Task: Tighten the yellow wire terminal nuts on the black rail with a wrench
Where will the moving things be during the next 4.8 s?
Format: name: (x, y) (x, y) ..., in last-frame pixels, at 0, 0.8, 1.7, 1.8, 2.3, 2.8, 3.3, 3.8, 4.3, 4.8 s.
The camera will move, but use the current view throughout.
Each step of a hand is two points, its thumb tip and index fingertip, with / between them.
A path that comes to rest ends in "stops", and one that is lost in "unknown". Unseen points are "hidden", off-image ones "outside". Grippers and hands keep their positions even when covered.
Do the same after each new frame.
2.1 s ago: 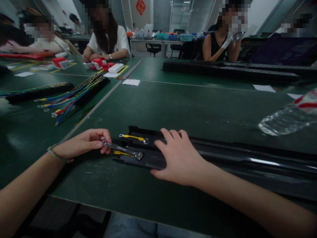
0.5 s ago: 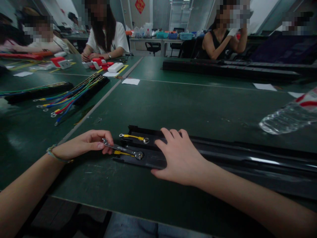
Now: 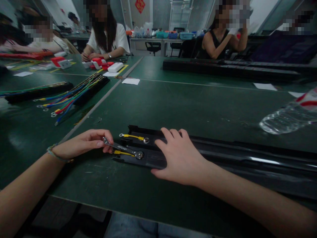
silver combination wrench: (123, 149) (123, 146) (121, 149) (122, 148) (123, 147) (123, 147) (119, 152) (118, 154) (123, 147) (121, 149)
left hand: (106, 144)/(113, 144) (105, 134)/(115, 135) (101, 141)/(109, 142) (101, 139)/(110, 141) (103, 139)/(112, 138) (105, 138)/(113, 139) (95, 152)/(103, 151) (94, 156)/(101, 156) (105, 138)/(112, 136) (100, 145)/(106, 142)

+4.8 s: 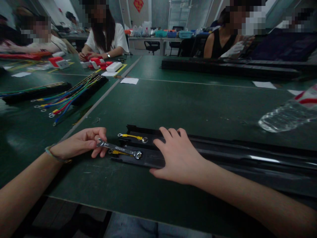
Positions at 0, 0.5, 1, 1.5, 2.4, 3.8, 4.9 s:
left hand: (98, 145)/(104, 142) (91, 157)/(98, 149) (96, 147)/(102, 145) (98, 144)/(104, 142) (103, 147)/(108, 148) (106, 147)/(109, 148) (107, 147)/(110, 148)

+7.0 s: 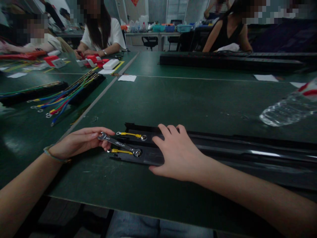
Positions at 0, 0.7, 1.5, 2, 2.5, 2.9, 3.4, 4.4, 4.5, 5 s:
silver combination wrench: (120, 144) (121, 144) (117, 148) (120, 145) (113, 153) (116, 148) (121, 144) (120, 145) (121, 143) (117, 148)
left hand: (99, 135)/(112, 132) (100, 137)/(111, 131) (93, 146)/(101, 141) (100, 138)/(105, 133) (85, 160)/(95, 151) (91, 148)/(99, 142) (102, 135)/(108, 132) (98, 139)/(104, 136) (102, 135)/(107, 132) (92, 148)/(100, 142)

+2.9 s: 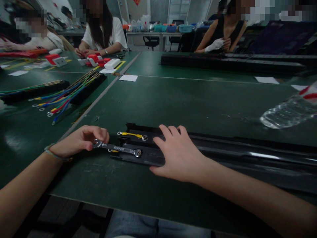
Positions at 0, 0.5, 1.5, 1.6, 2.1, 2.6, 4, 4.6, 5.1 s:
silver combination wrench: (117, 148) (122, 143) (121, 145) (122, 143) (118, 148) (115, 151) (114, 154) (122, 144) (120, 145)
left hand: (92, 147)/(101, 142) (104, 135)/(109, 132) (99, 139)/(105, 135) (103, 135)/(108, 132) (93, 147)/(101, 142) (90, 155)/(98, 147) (86, 161)/(96, 152) (101, 137)/(107, 132) (99, 139)/(103, 134)

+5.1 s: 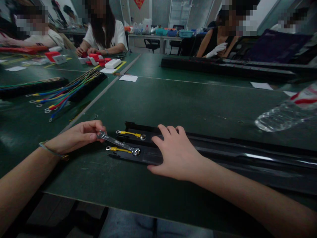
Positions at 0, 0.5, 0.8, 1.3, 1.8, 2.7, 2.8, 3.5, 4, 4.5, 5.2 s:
silver combination wrench: (119, 143) (112, 151) (118, 144) (120, 142) (115, 148) (119, 143) (120, 143) (120, 143) (115, 148) (114, 149) (113, 151)
left hand: (98, 137)/(101, 132) (86, 155)/(93, 147) (96, 138)/(102, 133) (100, 133)/(107, 128) (88, 149)/(95, 143) (99, 136)/(106, 132) (100, 135)/(107, 131) (100, 137)/(106, 133) (92, 150)/(97, 142) (88, 154)/(95, 145) (87, 158)/(96, 147)

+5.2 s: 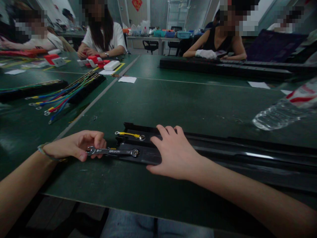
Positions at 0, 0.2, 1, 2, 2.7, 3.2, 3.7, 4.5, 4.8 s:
silver combination wrench: (112, 151) (112, 153) (119, 143) (112, 151) (118, 144) (115, 147) (112, 151) (120, 142) (117, 145)
left hand: (87, 159)/(95, 148) (85, 161)/(95, 150) (99, 134)/(108, 129) (85, 154)/(94, 148) (98, 136)/(105, 129) (90, 145)/(100, 142) (87, 153)/(95, 148) (102, 135)/(109, 130) (96, 140)/(102, 136)

